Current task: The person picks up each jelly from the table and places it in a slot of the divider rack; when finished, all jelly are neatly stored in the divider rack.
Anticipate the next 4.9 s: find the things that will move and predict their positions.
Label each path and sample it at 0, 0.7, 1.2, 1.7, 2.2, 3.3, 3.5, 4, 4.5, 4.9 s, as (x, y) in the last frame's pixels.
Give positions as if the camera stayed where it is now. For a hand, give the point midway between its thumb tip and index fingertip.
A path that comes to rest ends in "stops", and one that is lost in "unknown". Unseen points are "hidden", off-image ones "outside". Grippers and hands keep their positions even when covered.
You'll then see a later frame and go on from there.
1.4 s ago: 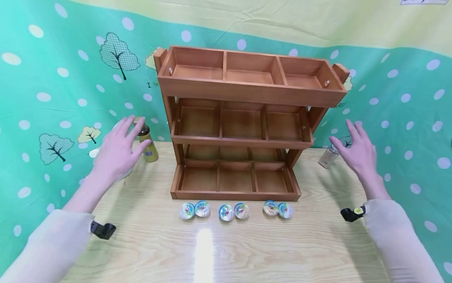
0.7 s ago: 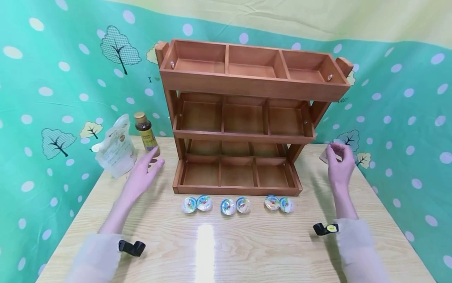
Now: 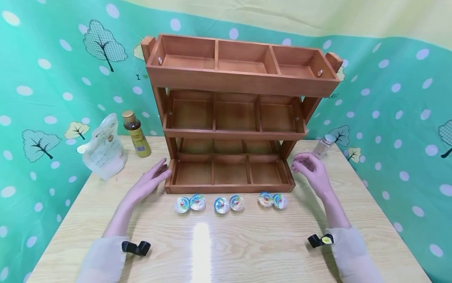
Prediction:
small jelly cup with blue lid: (280, 201) (280, 201) (280, 200) (280, 200) (281, 201) (255, 168) (243, 163) (211, 157) (191, 158) (186, 163)
right hand: (294, 161) (279, 192) (276, 202) (275, 204) (276, 205) (251, 170) (238, 166) (205, 159) (185, 159) (179, 164)

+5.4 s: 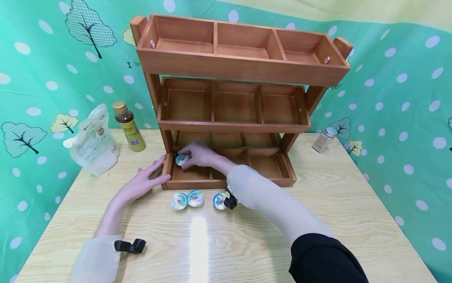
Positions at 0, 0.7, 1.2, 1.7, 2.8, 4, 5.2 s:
small jelly cup with blue lid: (266, 195) (266, 195) (266, 195) (266, 195) (265, 195) (272, 192) (236, 164)
right hand: (175, 161) (186, 152) (211, 149) (240, 164) (260, 196) (267, 196) (229, 166)

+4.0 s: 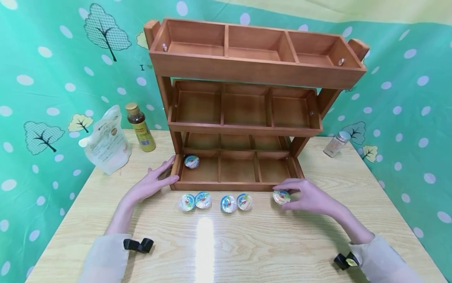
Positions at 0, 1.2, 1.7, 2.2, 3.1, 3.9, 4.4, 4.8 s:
small jelly cup with blue lid: (281, 197) (245, 167) (229, 162) (212, 163) (208, 169) stops
right hand: (276, 200) (238, 168) (222, 164) (204, 164) (199, 172) (199, 174) (200, 171) (214, 159)

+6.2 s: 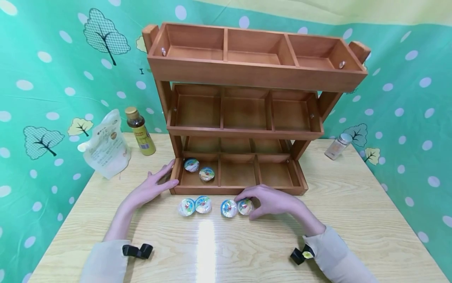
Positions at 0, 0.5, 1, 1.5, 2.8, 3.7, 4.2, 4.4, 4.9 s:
small jelly cup with blue lid: (245, 207) (249, 206) (252, 190) (241, 165) (228, 168) stops
right hand: (240, 211) (243, 211) (245, 194) (235, 167) (221, 171) (243, 159) (233, 181) (227, 194) (223, 212)

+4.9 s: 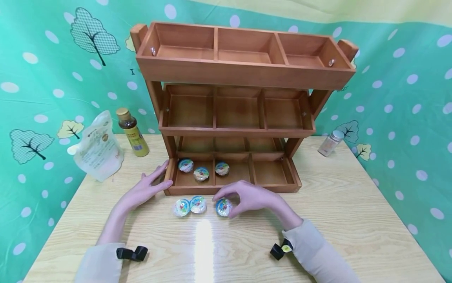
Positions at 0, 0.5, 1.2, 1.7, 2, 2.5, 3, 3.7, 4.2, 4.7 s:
small jelly cup with blue lid: (224, 208) (224, 208) (232, 193) (242, 169) (243, 164) (240, 167) stops
right hand: (218, 211) (218, 214) (224, 199) (234, 173) (236, 167) (234, 170) (233, 172) (233, 168) (232, 152) (211, 166)

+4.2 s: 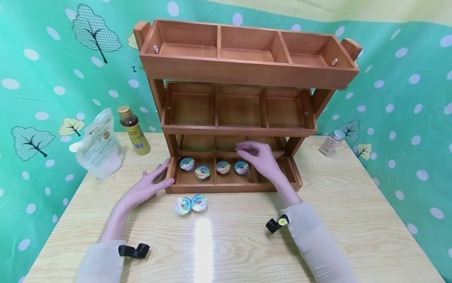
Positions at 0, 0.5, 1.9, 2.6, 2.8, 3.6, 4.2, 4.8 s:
small jelly cup with blue lid: (199, 203) (199, 203) (199, 204) (201, 206) (204, 207) (230, 212) (253, 196) (269, 165)
right hand: (233, 151) (212, 165) (191, 207) (192, 212) (196, 212) (222, 218) (247, 200) (264, 167)

